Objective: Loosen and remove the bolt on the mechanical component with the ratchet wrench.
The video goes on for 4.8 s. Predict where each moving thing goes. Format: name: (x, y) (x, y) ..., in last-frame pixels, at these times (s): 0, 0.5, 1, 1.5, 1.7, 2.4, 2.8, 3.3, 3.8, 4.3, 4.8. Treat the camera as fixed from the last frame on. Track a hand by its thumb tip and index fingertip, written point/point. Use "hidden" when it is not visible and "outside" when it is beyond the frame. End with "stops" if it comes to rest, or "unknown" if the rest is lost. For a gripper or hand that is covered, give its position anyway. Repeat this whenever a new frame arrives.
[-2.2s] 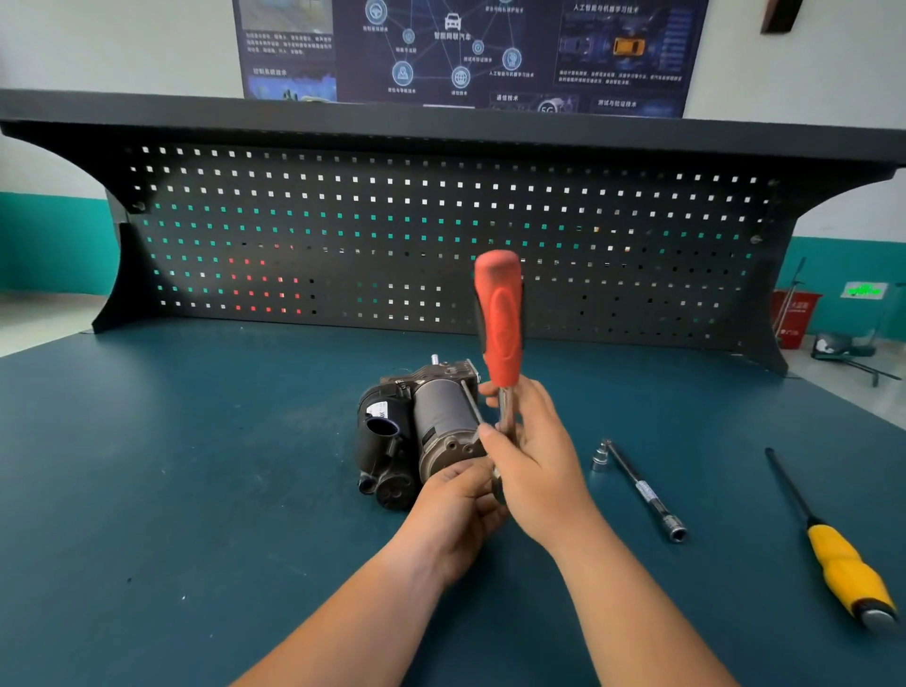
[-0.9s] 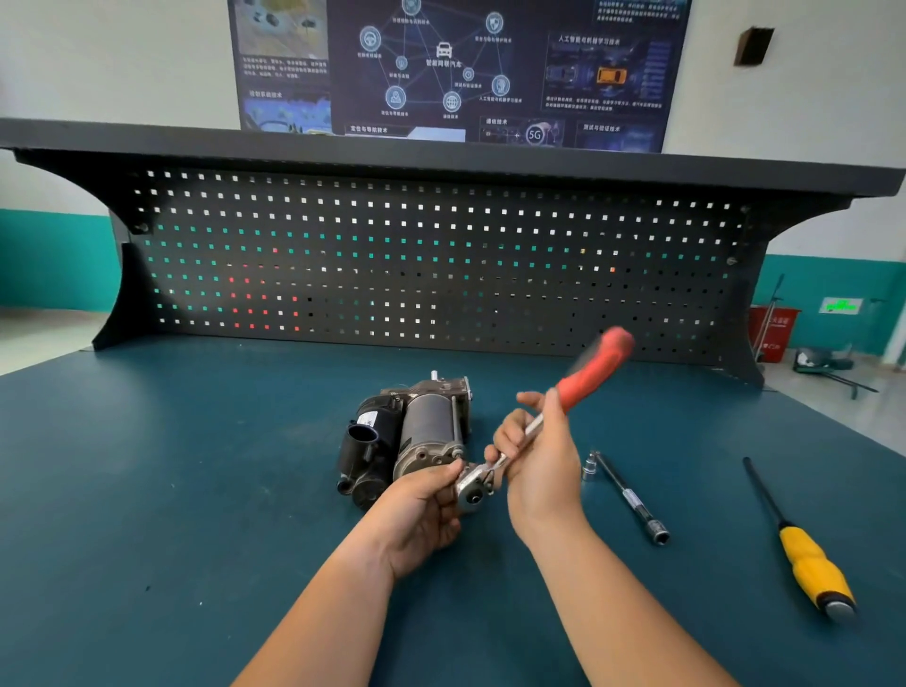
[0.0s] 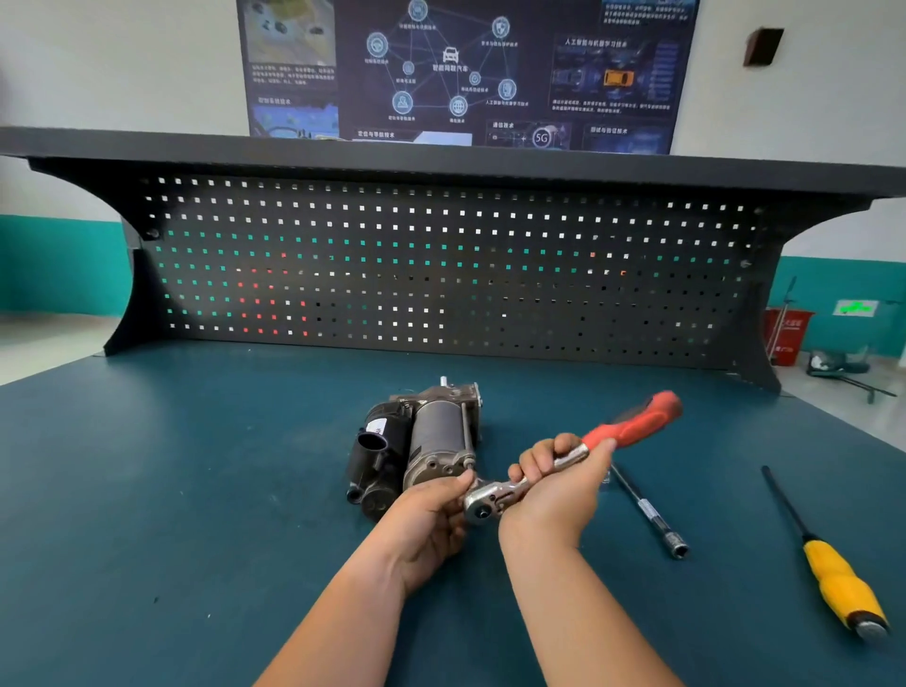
red-handled ratchet wrench: (586, 445) (571, 412) (565, 382) (589, 398) (581, 397) (465, 411) (615, 432) (481, 415) (603, 418) (482, 419) (612, 428)
left hand: (479, 477)/(483, 492) (438, 475)/(447, 413) (495, 510)/(491, 435) (506, 471)/(496, 509) (511, 478)/(517, 494) (507, 498)/(527, 504) (515, 483)/(526, 495) (508, 502)/(527, 501) (518, 483)/(520, 496) (510, 502)/(533, 507) (521, 477)/(532, 498)
right hand: (600, 429)/(559, 449) (578, 405)/(538, 427) (569, 372)/(543, 409) (599, 386)/(564, 421) (586, 385)/(552, 414) (464, 422)/(453, 414) (623, 429)/(592, 436) (480, 428)/(458, 413) (602, 417)/(570, 404) (484, 431)/(456, 429) (614, 429)/(581, 432)

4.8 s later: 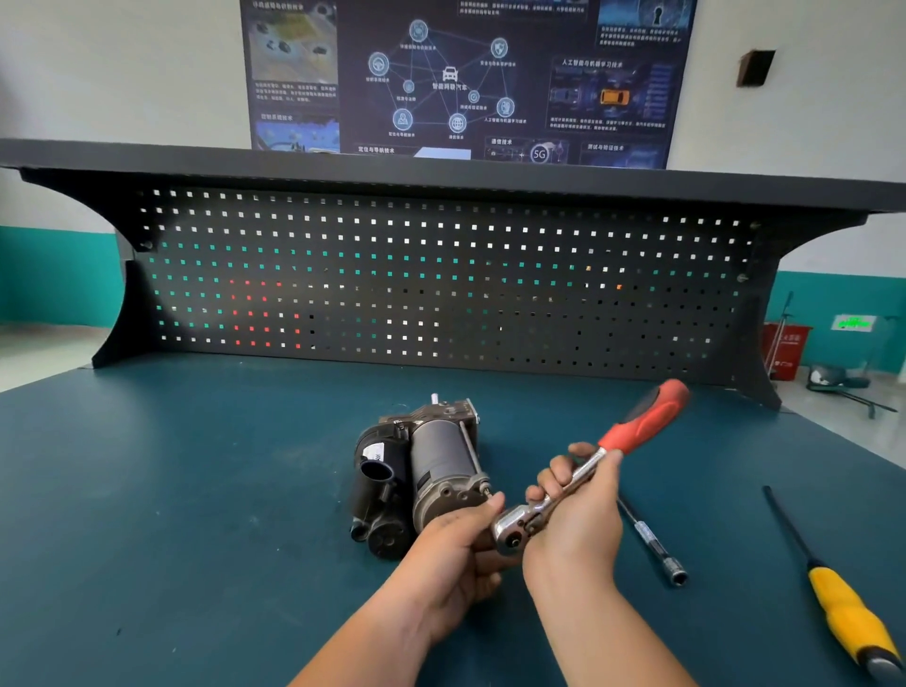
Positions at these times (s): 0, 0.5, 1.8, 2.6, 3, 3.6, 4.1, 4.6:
red-handled ratchet wrench: (604, 448) (443, 461) (603, 443) (535, 422) (604, 440) (523, 416) (583, 419) (516, 424)
left hand: (510, 500)/(521, 522) (481, 522)/(502, 529) (504, 497)/(514, 534) (503, 513)/(509, 530) (512, 503)/(508, 528) (501, 506)/(512, 539) (510, 500)/(519, 530) (501, 521)/(513, 526)
right hand: (608, 448)/(573, 452) (440, 471)/(414, 466) (603, 442)/(575, 454) (528, 421)/(508, 459) (606, 438)/(572, 450) (520, 421)/(499, 456) (582, 418)/(546, 434) (514, 430)/(486, 457)

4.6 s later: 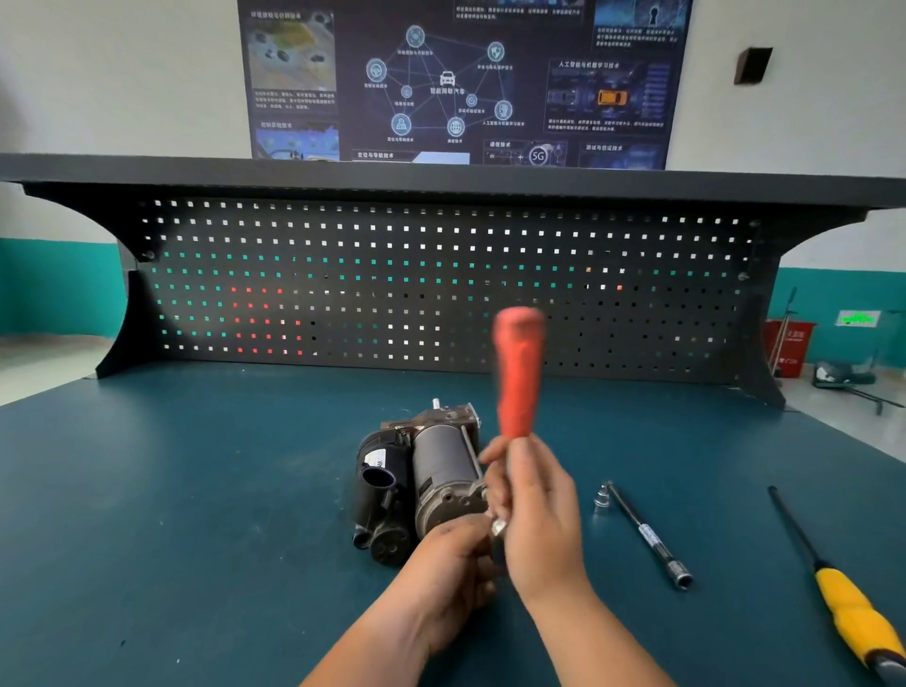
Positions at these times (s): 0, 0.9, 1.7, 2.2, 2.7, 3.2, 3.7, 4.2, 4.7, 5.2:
red-handled ratchet wrench: (515, 429) (547, 428) (483, 444) (555, 421) (589, 437) (486, 442) (611, 452) (437, 468) (602, 442) (481, 446)
left hand: (503, 527)/(515, 531) (506, 519)/(514, 538) (507, 532)/(518, 539) (515, 511)/(511, 539) (506, 511)/(510, 533) (511, 533)/(523, 545) (510, 506)/(511, 534) (492, 505)/(510, 523) (513, 509)/(498, 538) (511, 538)/(509, 547)
right hand: (513, 436)/(486, 463) (543, 432)/(508, 455) (484, 449)/(458, 474) (549, 419)/(516, 448) (586, 435)/(552, 461) (481, 454)/(461, 483) (606, 450)/(578, 465) (438, 474)/(442, 493) (601, 443)/(572, 460) (479, 456)/(472, 491)

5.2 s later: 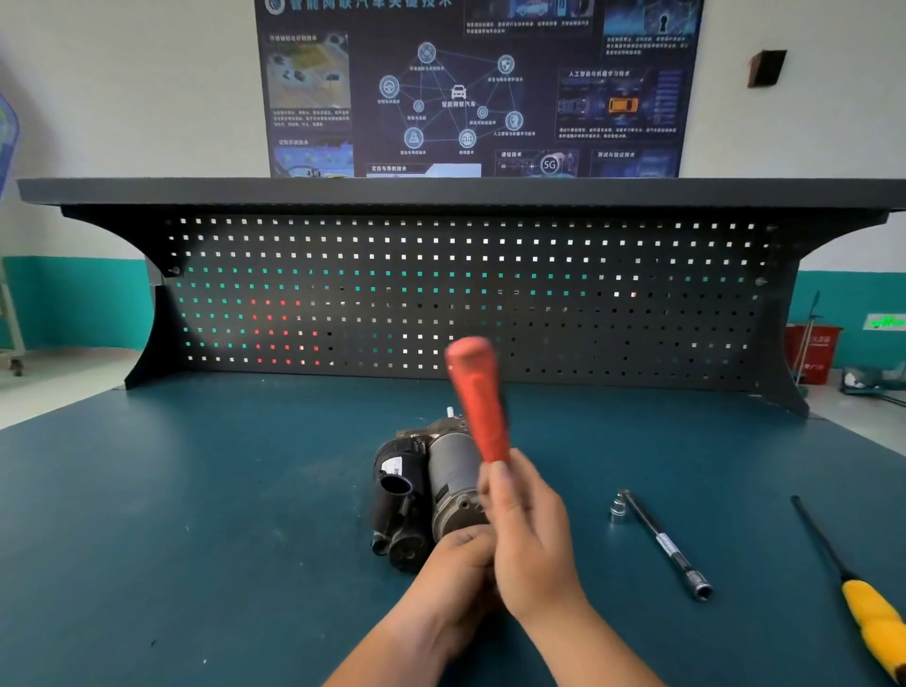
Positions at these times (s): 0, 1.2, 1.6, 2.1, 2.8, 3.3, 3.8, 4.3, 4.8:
red-handled ratchet wrench: (495, 453) (623, 456) (521, 453) (602, 435) (621, 453) (502, 453) (589, 433) (584, 433) (495, 445)
left hand: (527, 546)/(525, 555) (529, 517)/(534, 547) (525, 531)/(523, 557) (529, 514)/(522, 542) (527, 512)/(530, 543) (524, 536)/(522, 557) (521, 508)/(509, 546) (525, 520)/(527, 552) (538, 534)/(525, 547)
right hand: (493, 463)/(487, 498) (622, 457)/(597, 472) (521, 455)/(499, 482) (600, 436)/(567, 460) (620, 452)/(585, 461) (494, 459)/(472, 480) (586, 431)/(551, 455) (575, 431)/(550, 459) (487, 456)/(463, 475)

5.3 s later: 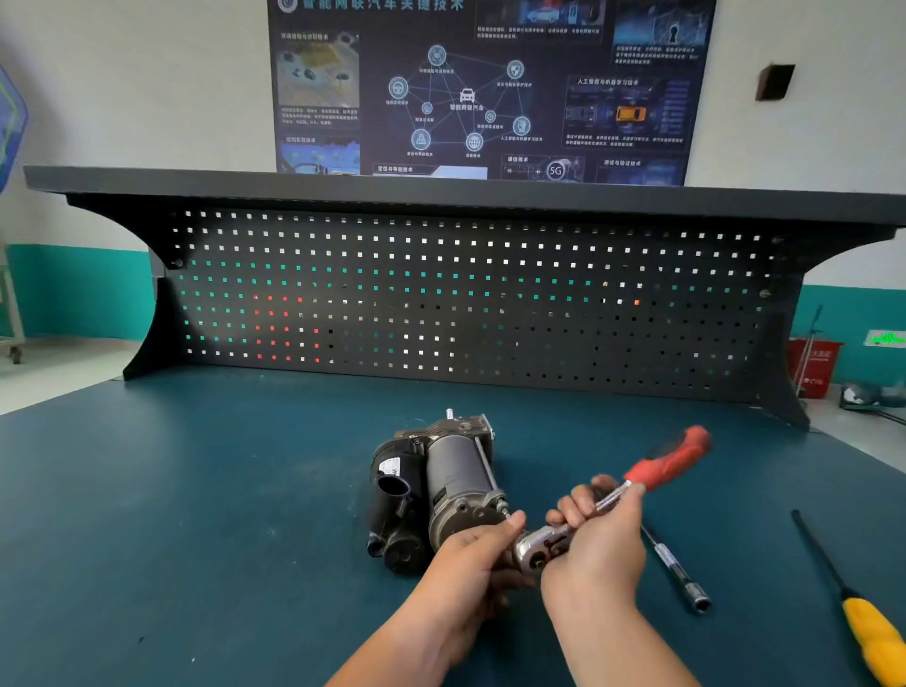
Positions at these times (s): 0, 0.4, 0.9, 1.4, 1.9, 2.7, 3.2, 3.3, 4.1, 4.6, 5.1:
red-handled ratchet wrench: (631, 480) (474, 467) (624, 463) (475, 459) (591, 435) (620, 454) (491, 442) (551, 430) (534, 435) (549, 433) (608, 454)
left hand: (534, 523)/(522, 551) (532, 549)/(537, 556) (525, 521)/(523, 555) (525, 546)/(528, 555) (522, 522)/(520, 552) (525, 518)/(519, 547) (516, 547)/(523, 556) (519, 528)/(519, 556) (521, 537)/(523, 556) (520, 530)/(521, 562) (522, 515)/(523, 549)
right hand: (626, 474)/(595, 482) (472, 480)/(453, 474) (618, 463)/(588, 467) (475, 473)/(453, 474) (586, 438)/(554, 452) (614, 452)/(586, 472) (484, 448)/(486, 487) (540, 429)/(527, 474) (530, 443)/(516, 484) (538, 439)/(516, 477) (605, 449)/(569, 481)

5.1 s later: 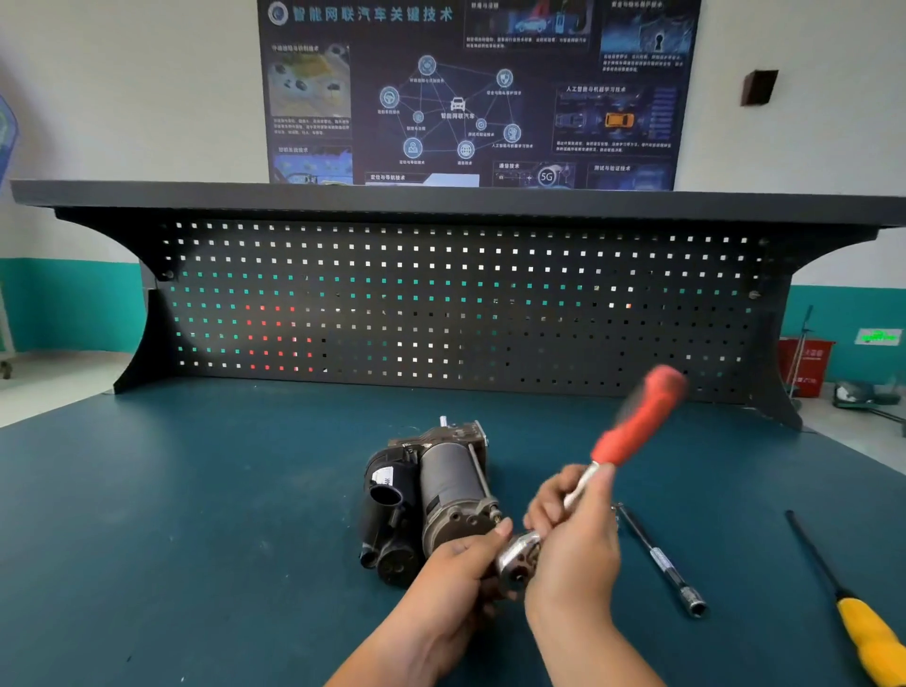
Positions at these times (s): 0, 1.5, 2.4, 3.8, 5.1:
red-handled ratchet wrench: (599, 459) (492, 459) (503, 454) (538, 437) (591, 449)
left hand: (515, 523)/(516, 557) (523, 561)/(516, 573) (527, 557)/(523, 575) (518, 538)/(509, 565) (517, 535)/(516, 568)
right hand: (595, 454)/(560, 488) (488, 467)/(488, 508) (498, 458)/(494, 502) (528, 438)/(505, 481) (588, 446)/(556, 485)

